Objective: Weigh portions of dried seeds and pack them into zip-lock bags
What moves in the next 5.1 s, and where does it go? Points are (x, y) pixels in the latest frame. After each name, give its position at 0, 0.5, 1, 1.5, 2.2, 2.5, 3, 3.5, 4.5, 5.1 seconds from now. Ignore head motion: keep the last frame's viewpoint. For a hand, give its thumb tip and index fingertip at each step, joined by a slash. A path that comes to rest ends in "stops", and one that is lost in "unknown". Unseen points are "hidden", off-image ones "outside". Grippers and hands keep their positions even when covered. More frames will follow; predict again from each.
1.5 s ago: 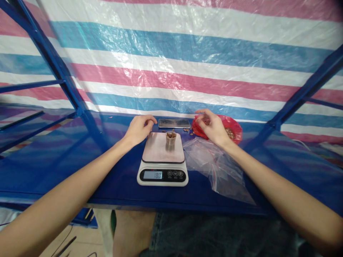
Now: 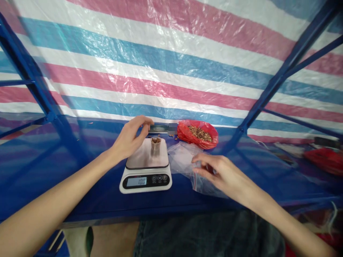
small clear plastic cup: (155, 143) (155, 143) (155, 143) (155, 143) (155, 143) (151, 138) (147, 124) (145, 125) (161, 112) (174, 138)
small zip-lock bag: (199, 166) (193, 145) (164, 115) (147, 120) (133, 129) (133, 131) (135, 132) (136, 132) (127, 133) (132, 125)
left hand: (148, 126)/(153, 126) (186, 152)/(190, 130) (169, 117)/(163, 121) (146, 122)/(154, 120) (134, 131)/(139, 123) (136, 132)/(139, 129) (140, 135)/(141, 132) (143, 134)/(143, 131) (136, 119)/(137, 117) (132, 106)/(132, 119)
right hand: (196, 168)/(195, 168) (198, 148)/(196, 151) (166, 116)/(167, 120) (153, 126)/(143, 129) (164, 147)/(152, 136) (152, 145)/(148, 140) (146, 129)/(141, 126) (145, 130)/(145, 121) (161, 105)/(156, 103) (171, 131)/(174, 131)

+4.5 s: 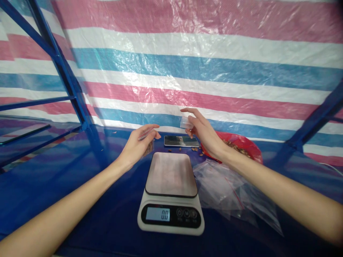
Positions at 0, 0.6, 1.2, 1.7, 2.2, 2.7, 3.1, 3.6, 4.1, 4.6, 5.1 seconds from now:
small clear plastic cup: (186, 124) (202, 155) hidden hidden hidden hidden hidden (200, 153) stops
small zip-lock bag: (148, 146) (155, 139) (210, 163) (207, 164) (212, 167) (217, 184) (204, 172) (142, 142) (146, 153) stops
left hand: (158, 131)/(159, 128) (155, 117)/(155, 131) (201, 138)/(198, 145) (202, 141)/(198, 149) (197, 141)/(197, 148) (211, 155)/(207, 161) (200, 142)/(196, 149) (152, 130)/(146, 138) (148, 147)/(151, 144) (148, 147)/(152, 146) (148, 147)/(152, 147)
right hand: (188, 116)/(181, 113) (199, 146)/(202, 147) (215, 142)/(213, 151) (211, 145)/(210, 156) (212, 145)/(209, 152) (212, 152)/(211, 166) (212, 146)/(212, 159) (187, 149)/(179, 147) (186, 153)/(183, 154) (200, 140)/(196, 141) (208, 154)/(205, 152)

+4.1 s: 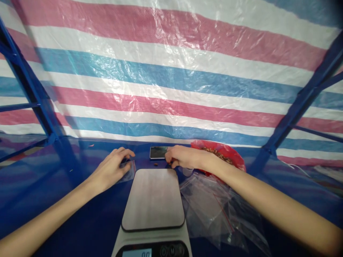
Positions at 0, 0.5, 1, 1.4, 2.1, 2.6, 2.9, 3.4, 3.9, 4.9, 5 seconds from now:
right hand: (173, 166)/(170, 167) (187, 152)/(182, 153) (195, 168)/(192, 165) (193, 165)/(188, 159) (187, 162)/(182, 166) (187, 161)/(178, 164) (193, 167)/(184, 164) (185, 163)/(180, 164) (186, 156)/(184, 159) (186, 158)/(182, 159) (185, 162)/(181, 163)

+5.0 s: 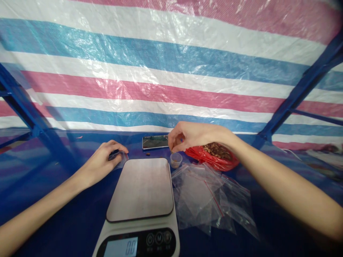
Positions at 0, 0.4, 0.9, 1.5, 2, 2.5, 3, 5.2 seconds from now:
left hand: (122, 154)/(129, 153) (125, 147)/(130, 143) (148, 150)/(152, 130) (147, 149)/(150, 126) (123, 137)/(128, 124) (117, 144)/(130, 136) (116, 143)/(130, 136) (122, 144)/(126, 150)
right hand: (176, 151)/(173, 152) (185, 146)/(182, 144) (187, 146)/(185, 148) (184, 150)/(184, 148) (184, 142)/(179, 144) (177, 126)/(172, 130) (179, 120)/(171, 118) (157, 137)/(154, 141)

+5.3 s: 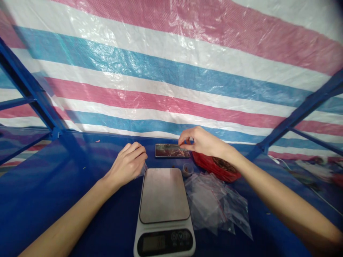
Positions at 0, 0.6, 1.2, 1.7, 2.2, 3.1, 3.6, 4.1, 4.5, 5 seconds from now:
left hand: (144, 156)/(147, 160) (143, 155)/(146, 160) (140, 155)/(145, 163) (139, 157)/(143, 166) (144, 161)/(153, 165) (142, 161)/(151, 160) (143, 162)/(152, 160) (145, 163)/(155, 163) (149, 167)/(157, 171) (148, 166)/(155, 172)
right hand: (181, 147)/(179, 148) (210, 151)/(206, 152) (211, 157)/(206, 156) (217, 151)/(213, 151) (193, 168)/(188, 169) (198, 165)/(191, 163) (213, 157)/(208, 157) (217, 151)/(213, 151) (190, 171)/(187, 167) (210, 158)/(207, 154)

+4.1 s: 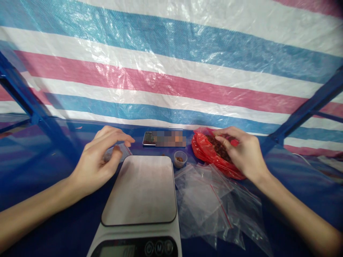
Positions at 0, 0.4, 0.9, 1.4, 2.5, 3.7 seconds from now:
left hand: (120, 145)/(133, 145) (124, 150)/(135, 156) (124, 149)/(134, 157) (123, 148)/(134, 157) (127, 151)/(135, 161) (126, 151)/(133, 162)
right hand: (219, 136)/(213, 136) (181, 158)/(177, 153) (210, 146)/(207, 142) (218, 137)/(215, 138) (180, 157)/(177, 156) (176, 142)/(168, 145)

